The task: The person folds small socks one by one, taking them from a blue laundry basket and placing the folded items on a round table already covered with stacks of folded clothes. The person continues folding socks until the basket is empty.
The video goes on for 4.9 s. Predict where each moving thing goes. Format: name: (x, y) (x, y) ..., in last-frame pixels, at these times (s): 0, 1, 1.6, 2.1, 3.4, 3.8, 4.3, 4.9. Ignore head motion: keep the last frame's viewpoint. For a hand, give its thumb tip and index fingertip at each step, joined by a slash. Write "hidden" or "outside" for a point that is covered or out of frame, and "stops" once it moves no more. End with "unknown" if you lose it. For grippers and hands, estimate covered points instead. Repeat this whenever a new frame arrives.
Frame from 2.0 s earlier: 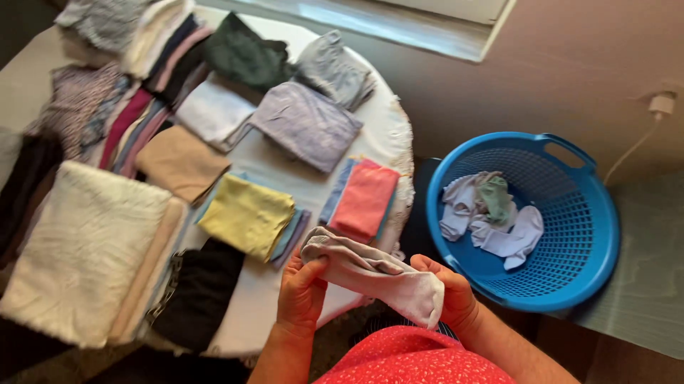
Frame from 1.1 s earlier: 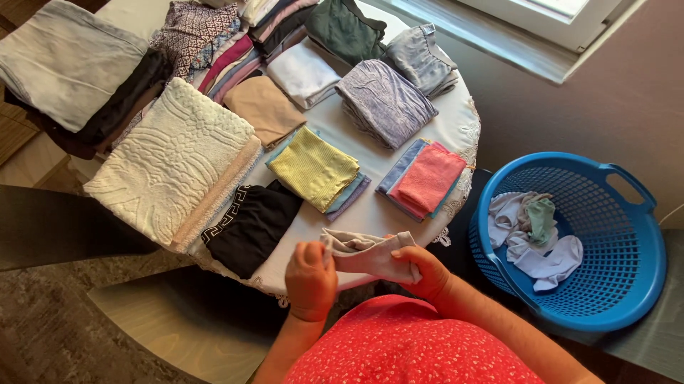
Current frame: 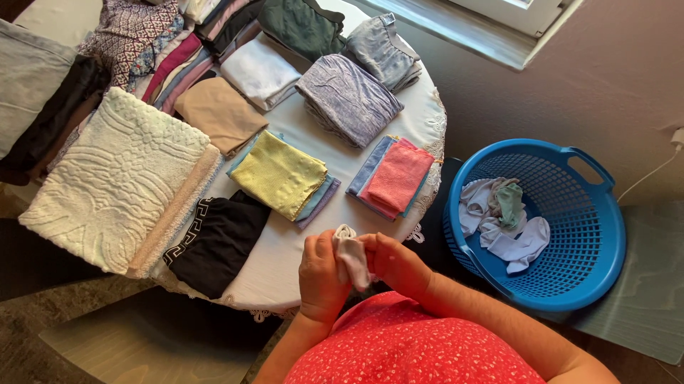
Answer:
white socks with grey soles: (351, 259) (341, 243) (340, 241) (344, 241) (356, 291) (327, 276) (306, 266) (275, 266)
left hand: (346, 248)/(333, 233) (361, 257)/(340, 236) (343, 247)/(330, 240) (337, 236)/(337, 228) (328, 269)/(344, 264) (314, 270)/(314, 285) (289, 282)/(294, 273) (265, 254)/(262, 257)
right hand: (379, 234)/(352, 245) (356, 242)/(353, 241) (354, 242)/(356, 244) (350, 242)/(357, 237) (337, 252)/(345, 262) (329, 278)/(327, 264) (318, 264)/(314, 256) (365, 276)/(360, 277)

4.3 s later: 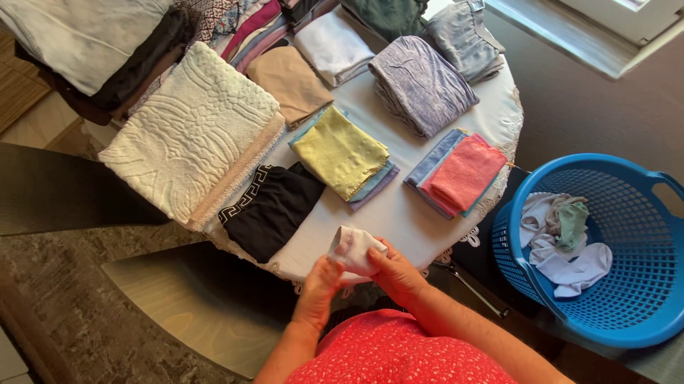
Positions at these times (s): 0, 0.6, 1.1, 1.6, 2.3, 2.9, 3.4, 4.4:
white socks with grey soles: (356, 251) (318, 245) (308, 244) stops
light green socks: (572, 224) (572, 224) (572, 224) (572, 224) (562, 216) (606, 224) (526, 230) (415, 254)
left hand: (340, 263)/(343, 255) (311, 231)/(306, 234) (397, 243)/(396, 241) (469, 257)/(457, 234) (428, 249)/(429, 241) (460, 254)/(449, 235) (496, 234)/(483, 214) (391, 265)/(389, 252)
right hand: (371, 250)/(365, 242) (412, 272)/(406, 272) (500, 292)/(493, 292) (567, 266)/(562, 267) (564, 218)/(574, 218) (606, 238)/(616, 237) (543, 243)/(536, 221) (416, 274)/(416, 249)

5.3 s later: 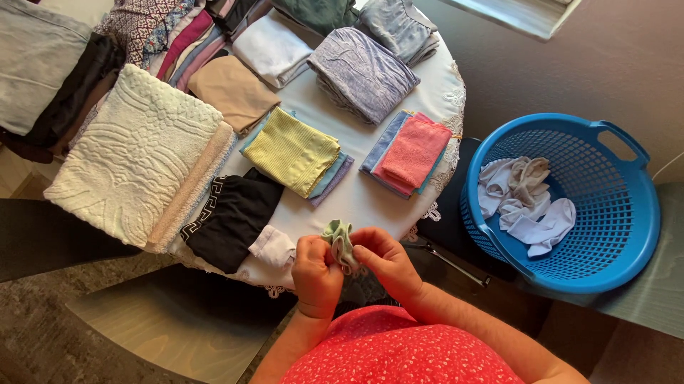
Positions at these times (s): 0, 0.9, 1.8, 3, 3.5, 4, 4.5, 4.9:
light green socks: (340, 243) (335, 243) (339, 255) (338, 255) (321, 251) (287, 219) (276, 219) (276, 219)
left hand: (337, 252)/(331, 258) (336, 253)/(331, 227) (326, 241)/(318, 231) (315, 239)/(311, 246) (299, 243)/(300, 250) (314, 275)/(316, 283) (394, 235)/(391, 237) (439, 233)/(439, 225)
right hand: (356, 249)/(352, 240) (346, 244)/(351, 244) (345, 240)/(344, 238) (343, 248)/(330, 243) (323, 258)/(321, 255) (299, 219)/(307, 210) (408, 235)/(410, 240) (525, 214)/(523, 217)

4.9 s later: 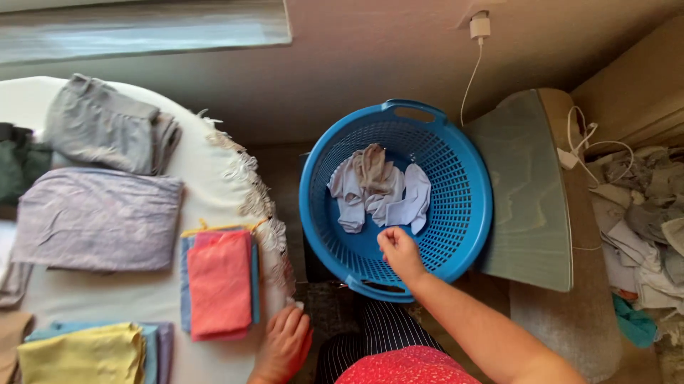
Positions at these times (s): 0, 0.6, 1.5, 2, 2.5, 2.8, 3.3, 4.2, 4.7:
beige socks: (373, 169) (371, 159) (344, 238) outside outside outside outside outside outside
left hand: (311, 329)/(308, 318) (320, 333)/(306, 325) (321, 336)/(318, 331) outside outside outside outside outside outside
right hand: (379, 238)/(380, 241) (349, 166)/(376, 154) (374, 231)/(357, 210) (303, 346)/(263, 343) outside outside outside outside outside

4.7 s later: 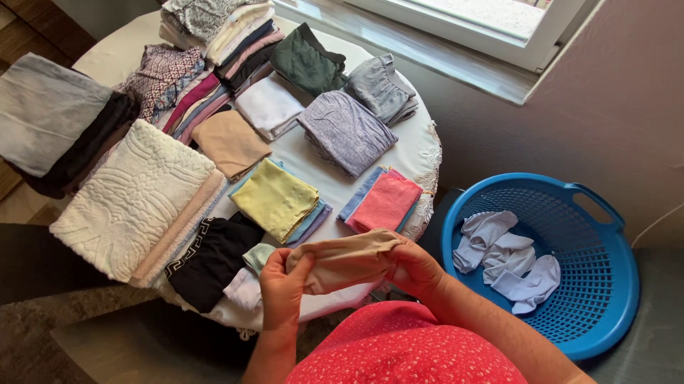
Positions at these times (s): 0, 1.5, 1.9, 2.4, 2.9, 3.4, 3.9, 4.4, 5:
beige socks: (344, 261) (351, 254) (351, 243) (347, 245) (343, 247) (367, 270) (374, 278) (321, 281) (287, 275)
left hand: (311, 254)/(300, 257) (356, 263)/(343, 248) (343, 250)/(342, 259) (350, 257)/(340, 256) (336, 258)/(328, 249) (349, 248)/(364, 250) (356, 265)/(374, 262) (313, 288)/(310, 294) (287, 294)/(285, 281)
right hand: (384, 249)/(366, 234) (365, 252)/(360, 248) (348, 271)/(359, 253) (356, 255)/(364, 254) (365, 244)/(363, 242) (367, 239)/(368, 245) (358, 244)/(362, 251) (325, 284)/(326, 278) (300, 270)/(309, 256)

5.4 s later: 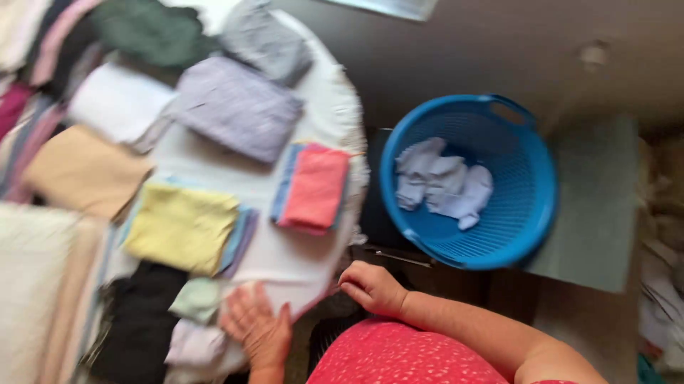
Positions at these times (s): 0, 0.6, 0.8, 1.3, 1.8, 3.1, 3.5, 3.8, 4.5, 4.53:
white ankle socks: (420, 157) (420, 157) (420, 157) (426, 151) (447, 150) (309, 315) (286, 310) (292, 291) (315, 278) (316, 277)
left hand: (286, 304)/(257, 285) (356, 265)/(344, 246) (349, 261)/(340, 254) (339, 274)/(338, 265) (351, 266)/(340, 255) (266, 326)/(270, 313) (253, 307)/(235, 302) (267, 316)/(241, 299) (288, 287)/(274, 290) (290, 288)/(279, 288)
right hand: (343, 287)/(341, 287) (432, 185)/(431, 188) (416, 178)/(420, 169) (420, 160)/(424, 159) (481, 148)/(452, 134) (352, 306)/(316, 268) (340, 326)/(306, 276) (326, 258)/(311, 256) (332, 287)/(312, 265) (337, 284)/(313, 265)

